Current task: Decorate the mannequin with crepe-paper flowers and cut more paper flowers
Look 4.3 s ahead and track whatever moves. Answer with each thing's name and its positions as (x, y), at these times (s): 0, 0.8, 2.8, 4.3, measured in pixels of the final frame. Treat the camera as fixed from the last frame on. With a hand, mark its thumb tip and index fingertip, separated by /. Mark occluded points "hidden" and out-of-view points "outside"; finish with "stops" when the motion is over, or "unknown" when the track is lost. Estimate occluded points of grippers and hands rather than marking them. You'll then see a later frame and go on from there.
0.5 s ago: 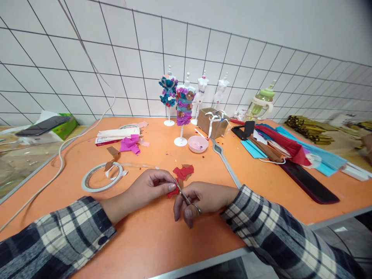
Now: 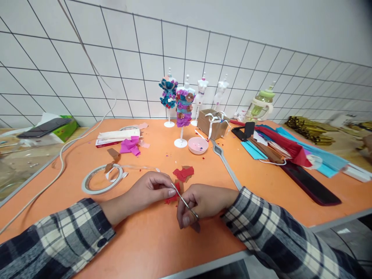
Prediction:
small metal scissors: (186, 204) (195, 170) (197, 161) (199, 163)
small red crepe-paper piece: (173, 196) (177, 177) (185, 175) (185, 174)
long brown crepe-paper strip: (113, 159) (113, 159) (116, 154) (175, 189)
left hand: (180, 194)/(173, 199) (175, 179)/(177, 178) (113, 155)/(116, 153) (171, 180)/(171, 182)
right hand: (179, 231)/(181, 228) (178, 180)/(179, 171) (189, 168)/(188, 167) (191, 179)/(178, 167)

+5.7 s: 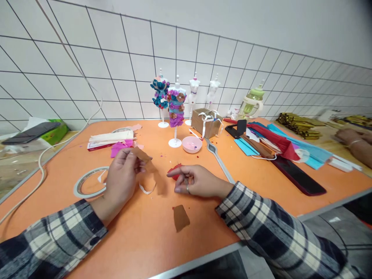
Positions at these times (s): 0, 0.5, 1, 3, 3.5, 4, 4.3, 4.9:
small metal scissors: (187, 184) (194, 158) (185, 175) (179, 180) (184, 177) (192, 160) (195, 158) (200, 156)
long brown crepe-paper strip: (148, 164) (138, 158) (160, 198) (159, 209) (154, 205) (154, 196) (147, 194) (102, 137)
left hand: (137, 151)/(138, 154) (132, 150)/(132, 151) (154, 198)/(162, 200) (168, 176)/(169, 180) (173, 181)/(169, 186) (170, 177)/(168, 184) (168, 171)/(166, 176) (109, 136)/(109, 127)
right hand: (174, 194)/(167, 177) (187, 165)/(185, 156) (180, 201)/(159, 182) (177, 191)/(162, 169) (177, 186)/(169, 165) (184, 170)/(180, 156) (183, 168)/(182, 156) (187, 158)/(193, 155)

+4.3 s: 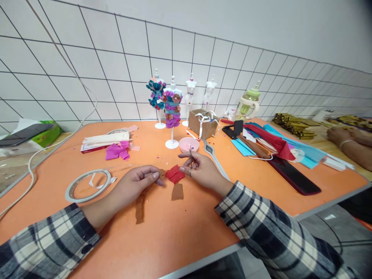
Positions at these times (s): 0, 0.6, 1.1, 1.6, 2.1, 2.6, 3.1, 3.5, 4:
small metal scissors: (191, 159) (196, 157) (194, 162) (185, 164) (172, 173) (171, 175) (173, 173) (166, 172) (159, 165)
long brown crepe-paper strip: (142, 198) (95, 139) (105, 152) (106, 162) stops
left hand: (164, 173)/(162, 179) (102, 137)/(102, 128) (109, 145)/(108, 135) (176, 189)/(175, 194) (175, 180)/(171, 194) (174, 184)/(169, 198) (177, 180)/(173, 185) (174, 176)/(174, 192) (165, 166)/(161, 186)
right hand: (179, 169)/(178, 158) (183, 159)/(189, 156) (182, 168)/(183, 155) (182, 169)/(183, 143) (180, 179)/(171, 151) (178, 187)/(162, 165) (180, 180)/(172, 153) (178, 183)/(168, 158) (174, 179)/(162, 166)

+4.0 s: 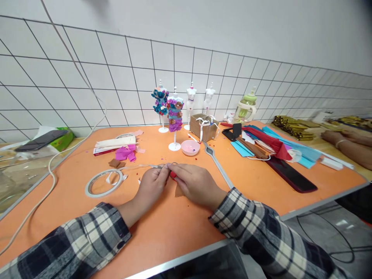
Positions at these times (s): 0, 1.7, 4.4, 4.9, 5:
small metal scissors: (163, 167) (207, 168) stops
white double-sided tape roll: (104, 183) (104, 183) (115, 167) (159, 171) (157, 169)

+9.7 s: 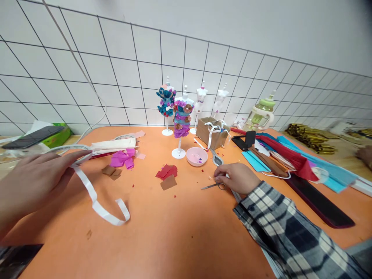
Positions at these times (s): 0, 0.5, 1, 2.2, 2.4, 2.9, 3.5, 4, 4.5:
small red crepe-paper piece: (167, 172) (167, 172) (167, 172) (181, 189) (177, 197) (168, 214) (168, 211) (167, 210) (168, 207)
right hand: (219, 177)/(214, 176) (221, 180)/(216, 182) (208, 179)/(200, 176) (184, 197)/(181, 197) (185, 200)/(177, 199) (172, 222)/(173, 220) (173, 221)/(174, 221) (173, 219)/(176, 220) (172, 217)/(176, 219)

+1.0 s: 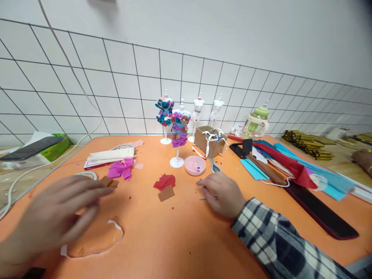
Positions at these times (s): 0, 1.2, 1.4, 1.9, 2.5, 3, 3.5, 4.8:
small metal scissors: (207, 198) (214, 195) stops
small red crepe-paper piece: (164, 183) (179, 200) (175, 209) (165, 228) (165, 225) stops
left hand: (100, 198)/(113, 193) (152, 212)/(159, 211) (152, 210)/(159, 210) (156, 230)/(166, 228) (164, 237)/(162, 239) (165, 234)/(165, 236) (165, 228)/(169, 237) (163, 227)/(164, 235)
right hand: (207, 189)/(198, 186) (183, 208)/(179, 208) (183, 212)/(175, 210) (170, 236)/(171, 234) (171, 235)/(172, 235) (171, 232)/(174, 233) (170, 231)/(174, 233) (171, 227)/(175, 230)

